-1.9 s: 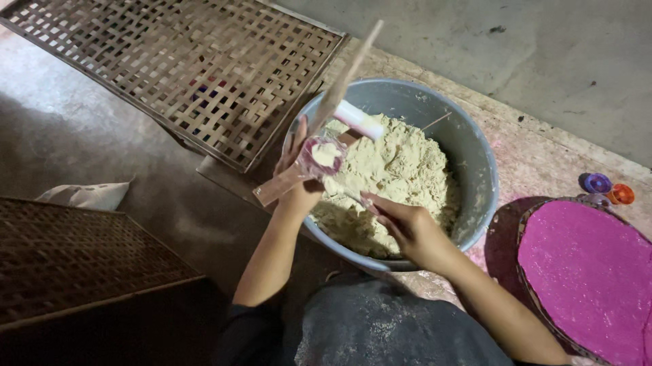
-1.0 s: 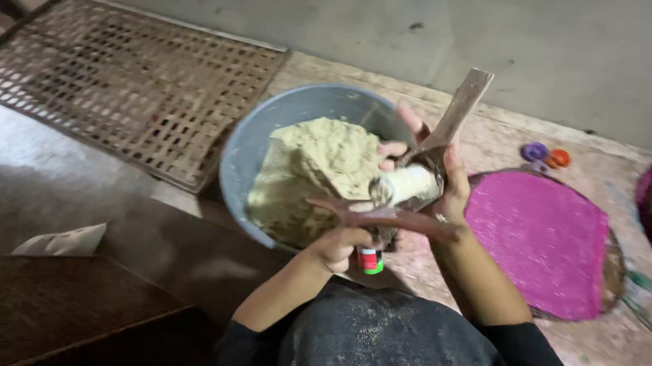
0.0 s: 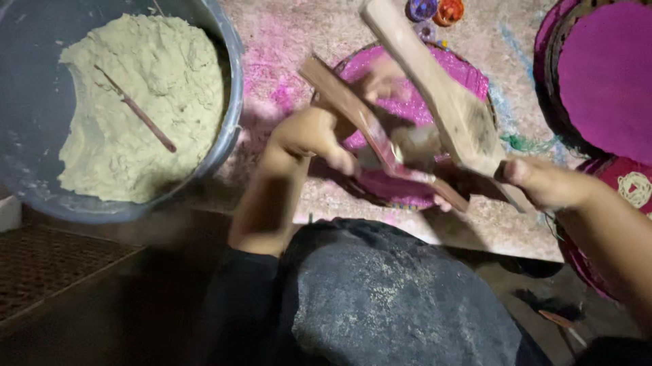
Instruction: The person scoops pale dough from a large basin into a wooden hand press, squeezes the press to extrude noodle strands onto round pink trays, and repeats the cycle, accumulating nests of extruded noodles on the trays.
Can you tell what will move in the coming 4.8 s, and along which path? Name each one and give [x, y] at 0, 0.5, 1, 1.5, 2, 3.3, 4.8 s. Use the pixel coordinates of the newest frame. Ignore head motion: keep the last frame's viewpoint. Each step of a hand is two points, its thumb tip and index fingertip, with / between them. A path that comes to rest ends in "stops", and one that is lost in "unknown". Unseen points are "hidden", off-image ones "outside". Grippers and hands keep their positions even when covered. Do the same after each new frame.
wooden press base with barrel: [392, 161] [389, 160] [390, 150] [389, 138] [387, 130] [365, 107] [399, 65]
wooden press plunger with white piston: [464, 127] [434, 136] [423, 128] [422, 113] [421, 112] [389, 81] [430, 50]
left hand: [347, 157]/[386, 94] [324, 85]/[340, 67] [309, 67]/[337, 62] [313, 51]/[337, 49] [353, 104]/[372, 125] [287, 33]/[303, 34] [348, 106]/[354, 74]
right hand: [496, 171]/[434, 161] [474, 159]/[456, 178] [455, 153]/[452, 183] [451, 141]/[449, 164] [453, 133]/[444, 147] [413, 90]/[418, 120] [454, 67]/[447, 92]

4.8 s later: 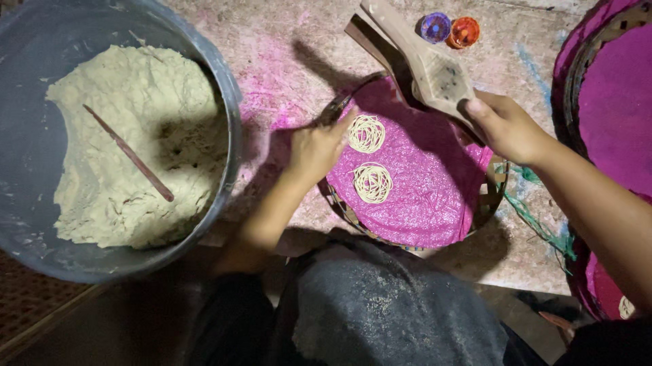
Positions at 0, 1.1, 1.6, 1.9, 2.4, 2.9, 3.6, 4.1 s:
wooden press base with barrel: [407, 94] [397, 94] [407, 77] [418, 64] [442, 117] [450, 109] [456, 79] [480, 66]
wooden press plunger with white piston: [441, 79] [421, 70] [434, 59] [444, 48] [472, 95] [476, 91] [489, 68] [514, 58]
left hand: [352, 133]/[359, 102] [326, 3]/[348, 17] [362, 15]/[388, 17] [388, 78]/[401, 74] [375, 10]/[417, 18] [393, 4]/[411, 33] outside/[434, 9] [434, 78]/[454, 40]
right hand: [468, 102]/[458, 122] [453, 82]/[451, 109] [462, 77]/[471, 104] [469, 69]/[471, 97] [503, 109]/[488, 150] [500, 103]/[497, 124] [512, 87]/[516, 112] [531, 78]/[527, 105]

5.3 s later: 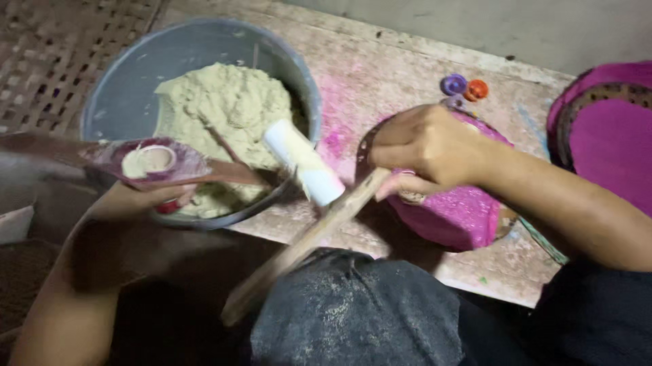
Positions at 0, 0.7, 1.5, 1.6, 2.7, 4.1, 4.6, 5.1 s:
wooden press base with barrel: [148, 163] [194, 192] [117, 179] [107, 173] [116, 173] [198, 153] [170, 144] [169, 135]
wooden press plunger with white piston: [331, 219] [225, 124] [87, 115] [66, 111] [83, 114] [221, 100] [154, 64] [150, 59]
thin brown wooden spatula: [224, 145] [224, 145] [224, 145] [222, 128] [201, 140] [194, 154] [200, 149] [213, 146]
left hand: [270, 227]/[274, 223] [222, 201]/[225, 196] [145, 167]/[142, 161] [133, 160]/[132, 153] [138, 155]/[131, 154] [210, 161]/[196, 132] [194, 135]/[167, 110] [188, 129]/[158, 96]
right hand: [378, 195]/[382, 171] [275, 170]/[245, 167] [234, 146]/[232, 131] [235, 148]/[244, 141] [226, 146]/[227, 142] [231, 153]/[213, 141] [230, 161]/[201, 135] [240, 157]/[217, 132]

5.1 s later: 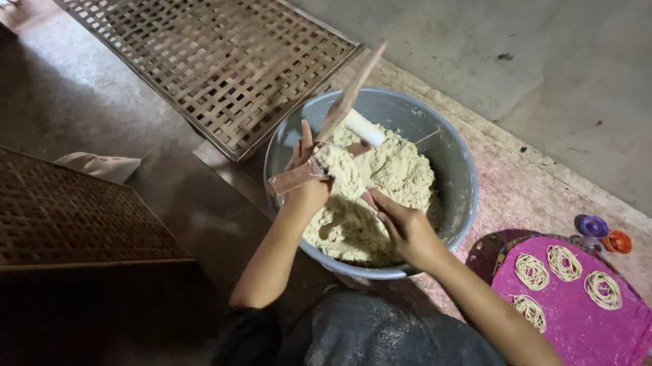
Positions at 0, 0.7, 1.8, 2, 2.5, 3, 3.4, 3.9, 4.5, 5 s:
wooden press base with barrel: [321, 168] [316, 187] [316, 194] [312, 176] [332, 165] [300, 157] [407, 239] [597, 345] outside [607, 338]
wooden press plunger with white piston: [341, 107] [361, 150] [362, 152] [341, 118] [335, 97] [332, 92] [579, 251] outside outside outside
thin brown wooden spatula: [367, 197] [373, 193] [368, 196] [355, 140] [376, 172] [373, 216] stops
round woven tray with pink liner: [573, 307] [573, 307] [573, 307] [573, 307] [573, 307] [573, 307] [573, 307] [573, 307] [524, 301] [547, 316]
left hand: [337, 169]/[330, 136] [330, 208]/[333, 190] [331, 196]/[334, 169] [331, 181]/[325, 152] [337, 169]/[328, 140] [318, 175]/[321, 163] [427, 269]/[433, 235] outside/[617, 347] [457, 309]/[444, 272] [510, 243]/[520, 226]
right hand: [382, 215]/[373, 186] [425, 211]/[404, 192] [395, 211]/[391, 197] [400, 190]/[389, 159] [388, 198]/[380, 175] [386, 197]/[390, 151] [570, 265]/[596, 199] outside outside outside

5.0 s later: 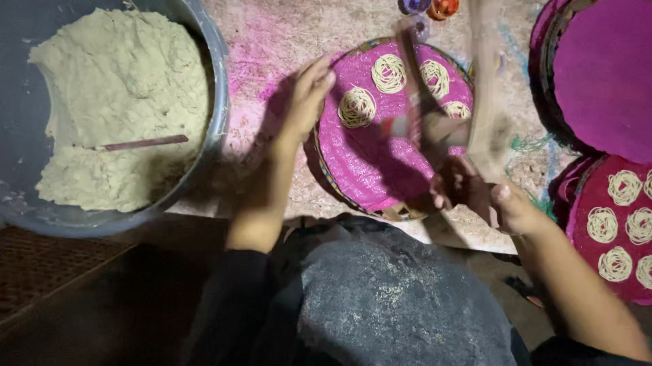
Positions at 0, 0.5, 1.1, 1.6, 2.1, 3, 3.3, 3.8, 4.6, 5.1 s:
wooden press base with barrel: [426, 127] [383, 176] [386, 162] [386, 152] [377, 132] [394, 139] [463, 126] [522, 140] [400, 164] [398, 120]
wooden press plunger with white piston: [489, 127] [443, 152] [425, 137] [425, 128] [419, 122] [487, 146] [569, 149] [614, 197] [454, 147] [437, 101]
left hand: [329, 75]/[333, 49] [330, 103]/[357, 71] [307, 73]/[336, 68] [313, 58]/[337, 59] [347, 102]/[365, 122] [361, 126]/[364, 116] [378, 142]/[376, 141] [370, 135]/[372, 133] [346, 69]/[400, 41] [342, 30]/[362, 31]
right hand: [496, 190]/[445, 159] [486, 176]/[452, 187] [457, 162]/[441, 187] [457, 158]/[447, 176] [450, 151]/[433, 146] [515, 189]/[452, 170] [566, 193]/[476, 155] [608, 229]/[510, 175] [477, 170]/[436, 194] [464, 126]/[456, 151]

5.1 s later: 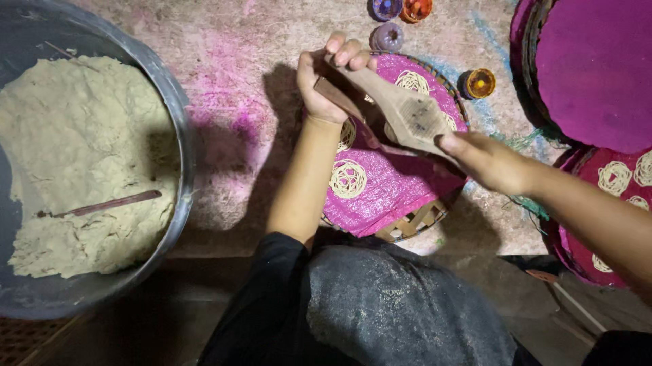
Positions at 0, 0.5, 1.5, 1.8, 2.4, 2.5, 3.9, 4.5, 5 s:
wooden press base with barrel: [379, 140] [385, 142] [419, 99] [398, 187] [401, 204] [405, 198] [432, 165] [431, 179] [440, 171]
wooden press plunger with white piston: [418, 118] [417, 115] [454, 86] [440, 165] [431, 186] [434, 179] [468, 158] [458, 167] [467, 157]
left hand: [309, 56]/[330, 55] [312, 40]/[332, 49] [358, 136]/[372, 100] [316, 103]/[371, 82] [324, 113]/[348, 133] [325, 107]/[349, 127] [380, 174]/[390, 144] [373, 79]/[394, 109] [378, 73]/[397, 104]
right hand: [448, 140]/[443, 159] [446, 136]/[441, 153] [476, 117]/[457, 128] [470, 186]/[444, 207] [452, 203]/[448, 208] [454, 198]/[451, 202] [492, 188]/[478, 211] [479, 183]/[473, 193] [487, 175]/[485, 185]

